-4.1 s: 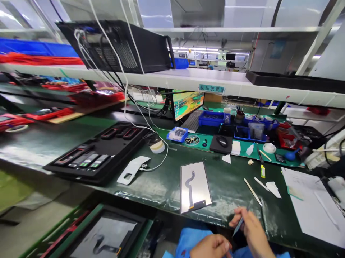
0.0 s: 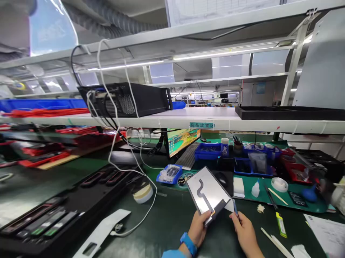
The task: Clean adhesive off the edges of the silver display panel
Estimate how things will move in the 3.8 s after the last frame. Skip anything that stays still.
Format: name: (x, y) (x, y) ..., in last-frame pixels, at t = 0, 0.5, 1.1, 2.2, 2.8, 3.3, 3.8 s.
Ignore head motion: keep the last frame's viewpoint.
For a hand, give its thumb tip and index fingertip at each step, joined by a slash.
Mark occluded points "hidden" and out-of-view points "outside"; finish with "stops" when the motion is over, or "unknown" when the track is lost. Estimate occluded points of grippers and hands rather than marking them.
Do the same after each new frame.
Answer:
silver display panel with flex cable: (208, 193) (210, 197) (209, 194) (212, 196) (202, 210) (188, 228) (187, 226)
thin metal scalpel: (236, 209) (240, 213) (241, 211) (247, 215) (235, 224) (224, 235) (243, 230)
left hand: (211, 211)/(212, 208) (212, 214)/(213, 211) (212, 210)/(215, 205) (216, 219)/(215, 212) unknown
right hand: (232, 214)/(231, 222) (234, 215)/(234, 225) (236, 214)/(234, 222) (235, 213)/(234, 212) (222, 227)/(226, 236) (212, 240)/(215, 248) (246, 218)/(235, 229)

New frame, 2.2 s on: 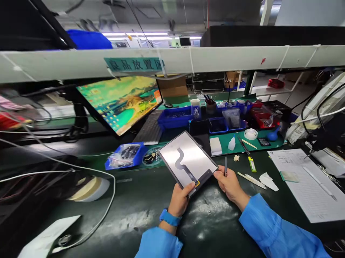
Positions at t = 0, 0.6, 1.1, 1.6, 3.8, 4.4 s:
silver display panel with flex cable: (188, 163) (179, 179) (166, 201) (164, 199) hidden (155, 201)
thin metal scalpel: (226, 168) (216, 180) (206, 191) (223, 181) (216, 183) (198, 211)
right hand: (214, 171)/(213, 170) (203, 188)/(207, 191) (194, 201)/(199, 204) (225, 172)/(216, 183) (213, 179)/(209, 180) (199, 213)/(192, 212)

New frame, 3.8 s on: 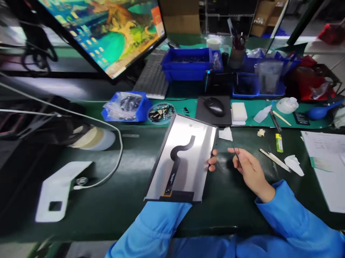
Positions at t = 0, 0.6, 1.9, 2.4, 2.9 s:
thin metal scalpel: (238, 158) (215, 183) (214, 183) (214, 183) (222, 167)
right hand: (236, 154)/(227, 152) (216, 184)/(208, 182) (217, 183)/(208, 183) (216, 183)/(211, 181) (222, 170)/(219, 168)

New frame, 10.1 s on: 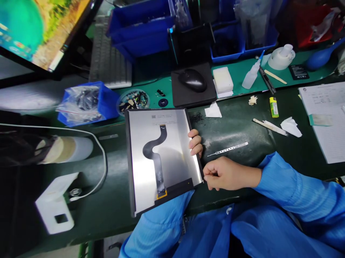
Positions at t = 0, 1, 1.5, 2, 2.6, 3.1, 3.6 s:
silver display panel with flex cable: hidden (165, 159) (165, 159) (165, 158) (152, 155) (153, 157) (153, 158)
thin metal scalpel: (229, 149) (229, 149) (229, 149) (229, 149) (223, 153) (207, 166) (206, 167)
right hand: (207, 181)/(212, 186) (208, 181)/(215, 184) (208, 182)/(213, 188) (207, 177)/(211, 181) (219, 154)/(219, 153) (209, 166)/(201, 164) (208, 165)/(201, 166)

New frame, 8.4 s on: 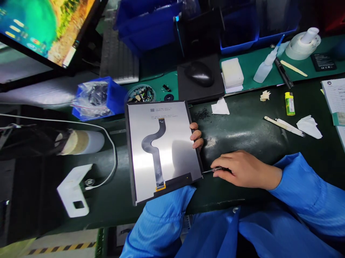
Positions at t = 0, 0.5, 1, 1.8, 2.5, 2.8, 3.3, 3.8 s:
thin metal scalpel: (220, 169) (220, 168) (216, 167) (214, 164) stops
right hand: (215, 172)/(213, 171) (217, 171)/(215, 170) (216, 168)/(215, 169) stops

